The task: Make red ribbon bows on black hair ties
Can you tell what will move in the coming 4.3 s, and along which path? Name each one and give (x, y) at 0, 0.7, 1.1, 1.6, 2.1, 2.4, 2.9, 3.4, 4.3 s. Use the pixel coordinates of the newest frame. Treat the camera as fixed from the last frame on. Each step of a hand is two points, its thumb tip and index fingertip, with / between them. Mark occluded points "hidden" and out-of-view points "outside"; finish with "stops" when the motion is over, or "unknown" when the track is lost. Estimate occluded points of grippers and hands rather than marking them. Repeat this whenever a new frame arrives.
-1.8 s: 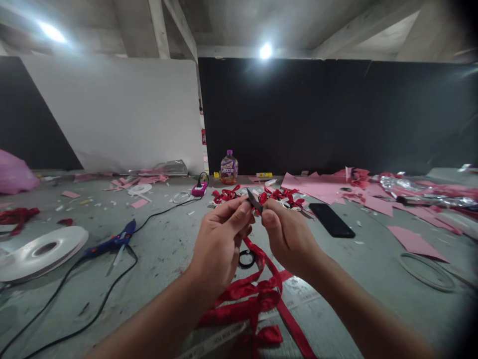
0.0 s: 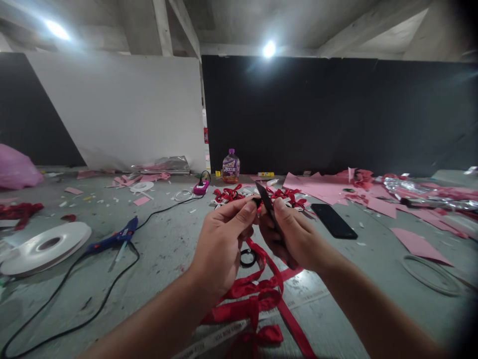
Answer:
red-handled utility knife: (273, 216) (274, 215) (287, 206) (296, 206) (300, 213) (289, 234) (279, 216) (253, 207) (252, 205)
black hair tie: (256, 202) (257, 204) (257, 203) (250, 207) (248, 209) (259, 208) (246, 214) (231, 220) (239, 208)
left hand: (261, 201)/(261, 203) (261, 203)/(261, 210) (258, 202)/(260, 197) (257, 204)/(263, 197) (263, 206)/(265, 209) (258, 205)/(257, 213) (252, 196)/(240, 215) (243, 192)/(237, 209) (242, 191)/(250, 193)
right hand: (274, 197)/(274, 231) (273, 195)/(270, 226) (267, 204)/(269, 219) (264, 204)/(263, 213) (270, 208)/(267, 211) (266, 215)/(263, 212) (263, 216)/(271, 214) (258, 216)/(266, 222) (256, 214)/(267, 226)

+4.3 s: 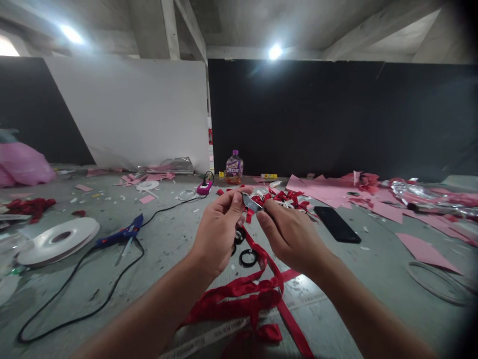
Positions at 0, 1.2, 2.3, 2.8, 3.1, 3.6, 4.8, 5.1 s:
red-handled utility knife: (254, 205) (270, 233) (261, 215) (261, 216) (263, 219) (271, 229) (279, 233) (281, 233)
black hair tie: (241, 207) (247, 199) (248, 202) (247, 203) (250, 204) (252, 205) (256, 210) (245, 214)
left hand: (245, 191)/(252, 194) (251, 196)/(252, 202) (255, 198)/(255, 205) (256, 200)/(256, 205) (257, 200)/(258, 206) (259, 205)/(259, 207) (260, 210)/(263, 208) (265, 212)/(264, 199)
right hand: (258, 214)/(268, 226) (260, 204)/(263, 237) (261, 208)/(267, 236) (261, 208)/(268, 237) (263, 208)/(268, 236) (267, 206)/(271, 239) (275, 209)/(272, 242) (275, 207)/(275, 239)

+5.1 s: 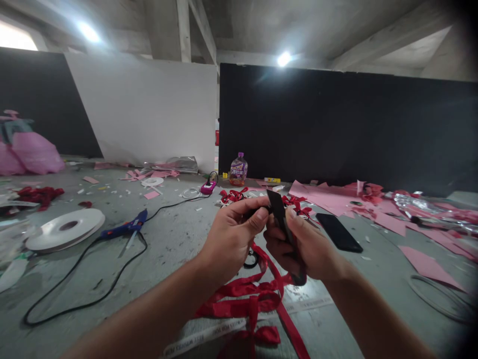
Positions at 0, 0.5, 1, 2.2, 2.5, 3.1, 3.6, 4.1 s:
red-handled utility knife: (287, 233) (287, 233) (285, 233) (281, 234) (283, 232) (300, 218) (299, 216) (299, 215)
black hair tie: (254, 212) (266, 208) (263, 208) (256, 209) (250, 212) stops
left hand: (274, 212)/(273, 200) (275, 208)/(269, 198) (269, 204)/(263, 198) (262, 206)/(245, 199) (265, 209)/(247, 202) (266, 210)/(251, 207) (264, 212)/(256, 210) (260, 209)/(253, 206)
right hand: (283, 208)/(281, 239) (286, 206)/(280, 238) (282, 207)/(279, 240) (277, 208)/(275, 240) (280, 205)/(277, 237) (271, 207)/(269, 222) (268, 210)/(264, 223) (269, 210)/(266, 224)

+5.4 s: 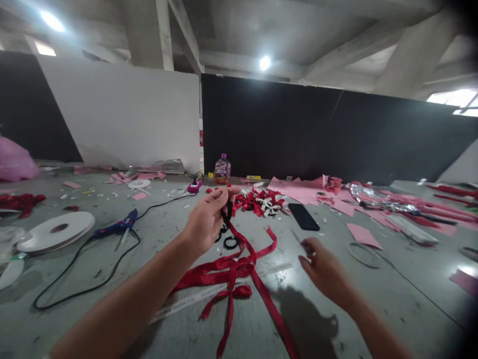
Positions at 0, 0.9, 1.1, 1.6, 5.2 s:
black hair tie: (227, 207) outside hidden outside outside
left hand: (231, 195)/(237, 196) outside unknown

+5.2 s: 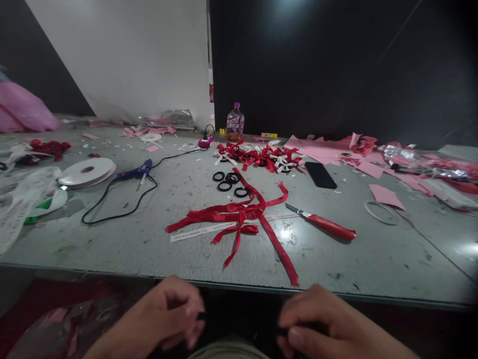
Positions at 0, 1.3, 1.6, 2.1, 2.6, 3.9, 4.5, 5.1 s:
black hair tie: (240, 324) (237, 233) (229, 238) (217, 244) (214, 244) (228, 161) (212, 192) (211, 198)
blue hot glue gun: (137, 173) (137, 173) (137, 173) (137, 173) (137, 173) hidden hidden (164, 237)
left hand: (195, 302)/(188, 326) (232, 237)/(233, 237) (221, 241)/(221, 242) (210, 256)/(212, 246) (214, 262)/(221, 249) unknown

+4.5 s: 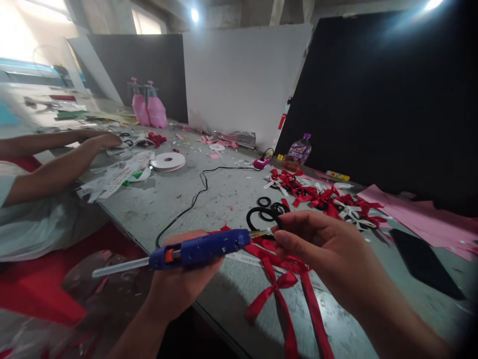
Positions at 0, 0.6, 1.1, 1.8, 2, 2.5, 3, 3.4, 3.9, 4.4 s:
black hair tie: (262, 221) (258, 226) (257, 227) (257, 227) (257, 228) (255, 227) (256, 225) (255, 226) (255, 226) (272, 206)
blue hot glue gun: hidden (197, 242) (200, 242) (199, 242) (199, 242) (201, 247) (202, 248) (203, 247) (181, 228) (170, 147)
right hand: (273, 235)/(273, 224) (266, 237)/(267, 229) (266, 236)/(267, 228) (266, 237)/(267, 229) (266, 238)/(266, 230) (265, 235)/(266, 229) (264, 233)/(266, 227) (264, 235)/(264, 230) (264, 235)/(262, 228) (282, 213)/(285, 209)

